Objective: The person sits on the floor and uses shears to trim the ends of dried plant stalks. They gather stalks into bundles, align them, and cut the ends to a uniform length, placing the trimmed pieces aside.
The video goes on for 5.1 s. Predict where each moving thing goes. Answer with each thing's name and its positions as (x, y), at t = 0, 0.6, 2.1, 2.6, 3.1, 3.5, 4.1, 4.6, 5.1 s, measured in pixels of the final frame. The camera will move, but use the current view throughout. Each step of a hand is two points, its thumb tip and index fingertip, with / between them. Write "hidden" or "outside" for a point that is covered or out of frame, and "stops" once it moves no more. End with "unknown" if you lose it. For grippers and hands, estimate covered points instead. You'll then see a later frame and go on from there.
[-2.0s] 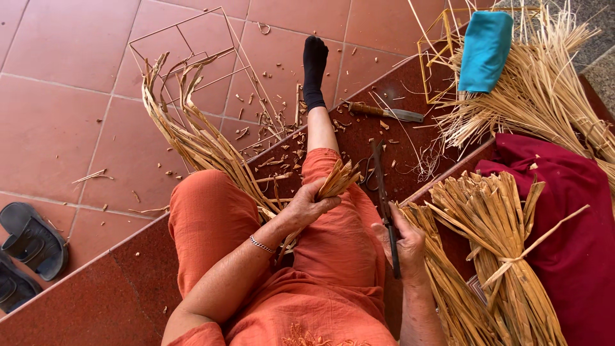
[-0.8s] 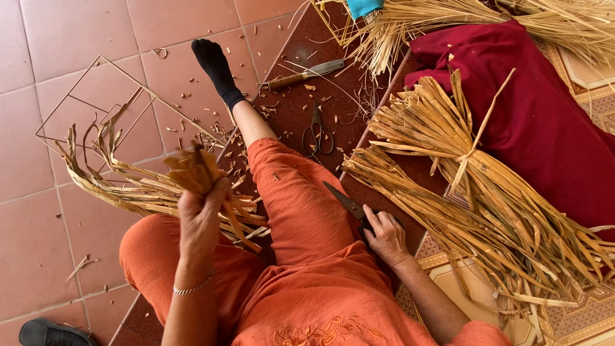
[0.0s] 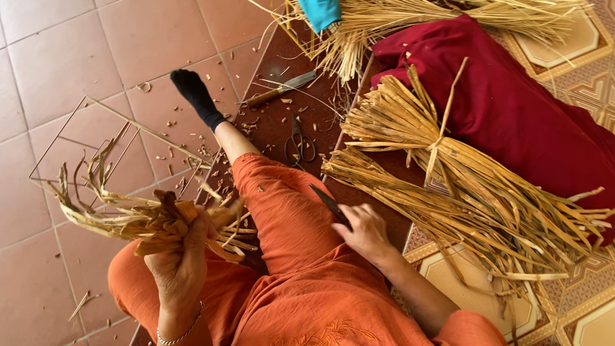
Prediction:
large black-handled shears: (342, 217) (340, 201) stops
bundle of dried stalks: (187, 229) (173, 238) (403, 194) hidden hidden hidden hidden hidden hidden
bundle of dried stalks: hidden hidden hidden hidden hidden hidden (135, 232) (136, 239) (144, 220)
left hand: (201, 221)/(198, 211) (125, 242)/(142, 237) (347, 181)/(349, 176) (233, 162)/(235, 156) (148, 219)/(139, 227) (157, 214)/(147, 234) (151, 223)/(145, 230) (137, 225)/(138, 226) (159, 202)/(161, 202)
right hand: (330, 230)/(337, 205) (290, 230)/(290, 219) (363, 181)/(363, 152) (356, 180)/(368, 146) (242, 197)/(242, 196) (219, 217)/(216, 217) (210, 213)/(208, 212) (208, 212)/(207, 212) (199, 238)/(186, 218)

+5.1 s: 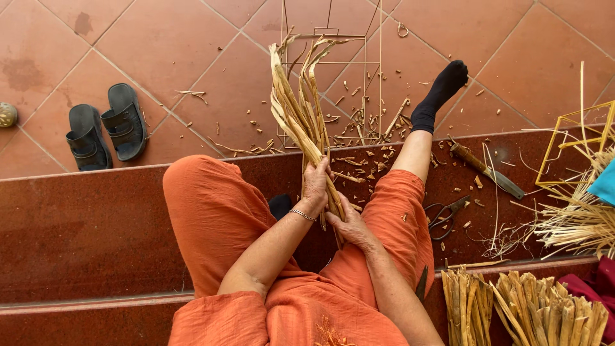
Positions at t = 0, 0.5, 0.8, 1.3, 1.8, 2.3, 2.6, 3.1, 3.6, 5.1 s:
large black-handled shears: (422, 286) (422, 286) (422, 286) (422, 286) (422, 286) (421, 338) (421, 336) (426, 344) (467, 341) (486, 279)
bundle of dried stalks: (307, 146) (292, 143) (273, 117) (309, 113) (341, 151) (366, 171) (370, 171) (368, 169) (375, 180) (373, 204)
left hand: (329, 149)/(328, 149) (297, 118)/(298, 120) (269, 88)/(274, 85) (324, 105)/(326, 111) (359, 149)/(352, 159) (386, 173)/(380, 185) (390, 176)/(382, 186) (388, 176)/(381, 183) (398, 187)/(405, 181) (392, 214)/(396, 209)
right hand: (319, 208)/(327, 182) (322, 214)/(316, 201) (320, 206)/(319, 191) (321, 228)/(323, 203) (437, 322)/(443, 317) outside/(425, 344) outside/(424, 338) (407, 342)/(428, 327) (437, 330)/(448, 306) (470, 278)/(470, 249)

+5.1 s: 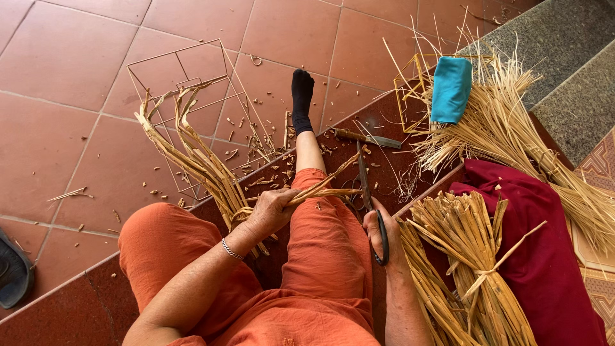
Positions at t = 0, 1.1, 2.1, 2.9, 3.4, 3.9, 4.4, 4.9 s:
large black-handled shears: (370, 205) (362, 228) (357, 215) (365, 210) (379, 268) (379, 282) (375, 278) (375, 278)
bundle of dried stalks: (283, 200) (264, 178) (265, 182) (265, 183) (243, 171) (218, 166) (239, 187) (176, 183)
left hand: (302, 200)/(303, 194) (280, 173)/(284, 168) (283, 181)/(285, 183) (284, 184)/(283, 189) (263, 168)/(265, 170) (235, 159)/(244, 165) (257, 187)/(268, 189) (174, 161)/(188, 164)
right hand: (373, 214)/(370, 196) (365, 244)/(351, 221) (370, 222)/(344, 210) (372, 212)/(346, 209) (368, 268)/(376, 263) (377, 297)/(388, 274) (320, 261)/(331, 231) (253, 252)/(250, 234)

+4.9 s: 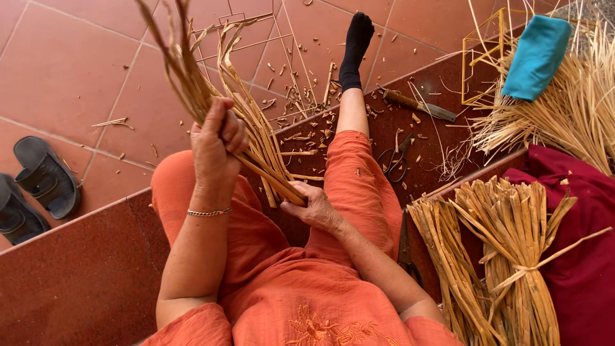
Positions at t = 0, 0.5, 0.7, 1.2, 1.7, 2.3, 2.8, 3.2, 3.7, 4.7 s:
large black-handled shears: (405, 254) (405, 254) (405, 254) (405, 254) (405, 254) (405, 254) (405, 254) (402, 264) (401, 266) (412, 222)
bundle of dried stalks: (216, 125) (205, 125) (162, 135) (253, 162) (307, 191) (338, 203) (337, 197) (345, 193) (352, 193) (346, 192)
left hand: (217, 100)/(232, 106) (208, 108)/(223, 115) (137, 105)/(156, 107) (156, 114)/(109, 104) (335, 200)/(340, 171) (357, 210)/(363, 200) (365, 188)/(359, 194) (368, 185)/(365, 187) (374, 182)/(373, 184) (371, 188)/(370, 183)
right hand: (283, 208)/(282, 189) (248, 206)/(248, 174) (263, 199)/(266, 189) (316, 178)/(328, 177) (342, 194)/(346, 181) (431, 171)/(399, 155) (450, 182)/(423, 167) (402, 272)/(411, 262) (393, 290)/(411, 270) (414, 243)/(395, 213)

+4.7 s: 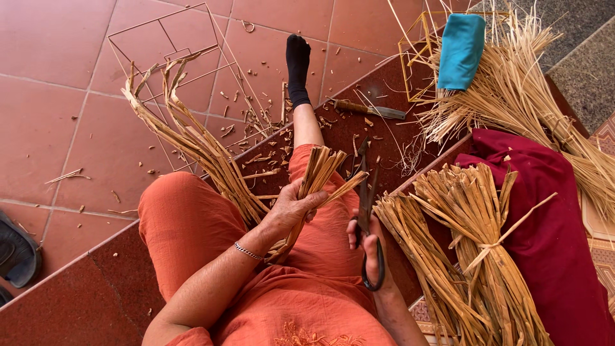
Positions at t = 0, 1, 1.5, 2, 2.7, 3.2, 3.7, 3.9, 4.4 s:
large black-handled shears: (366, 219) (356, 208) (354, 201) (349, 201) (350, 201) (360, 206) (342, 219) (343, 218) (343, 208)
left hand: (324, 193)/(324, 189) (319, 192)/(316, 189) (318, 190)/(321, 192) (321, 197)/(321, 198) (320, 191)/(320, 190) (320, 191)/(321, 194) (308, 182)/(315, 181) (312, 184)/(319, 186) (315, 187)/(320, 195)
right hand: (372, 239)/(354, 213) (363, 216)/(342, 208) (368, 213)/(343, 194) (361, 217)/(339, 207) (365, 216)/(337, 194) (372, 213)/(344, 207) (354, 231)/(328, 215) (354, 229)/(330, 212) (348, 219)/(333, 201)

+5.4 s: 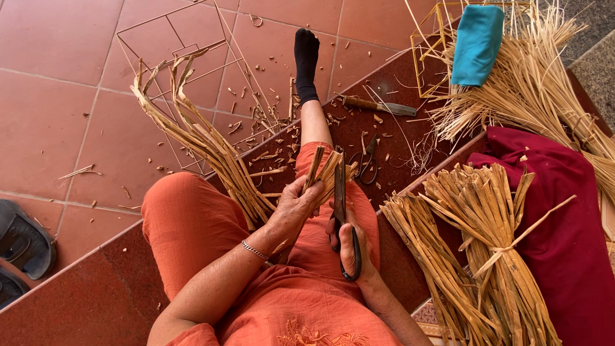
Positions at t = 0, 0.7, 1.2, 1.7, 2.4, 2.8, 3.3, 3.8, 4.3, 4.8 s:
large black-handled shears: (341, 213) (345, 205) (347, 211) (340, 213) (340, 212) (354, 204) (381, 251) (386, 264) (412, 295) (412, 295)
bundle of dried stalks: (306, 200) (308, 199) (305, 204) (307, 204) (306, 205) (306, 201) (286, 174) (240, 145) (295, 178) (299, 191)
left hand: (321, 184)/(326, 187) (324, 188)/(325, 197) (314, 180)/(319, 185) (319, 183)/(331, 189) (317, 190)/(326, 205) (320, 189)/(328, 194) (300, 168)/(304, 157) (265, 142)/(266, 127) (320, 189)/(324, 187) (273, 147)/(286, 163)
right hand: (348, 222)/(333, 202) (348, 213)/(336, 206) (352, 225)/(335, 202) (342, 221)/(338, 196) (343, 219)/(335, 204) (361, 216)/(342, 204) (370, 261)/(382, 246) (383, 284)/(397, 258) (316, 269)/(339, 212) (379, 273)/(383, 257)

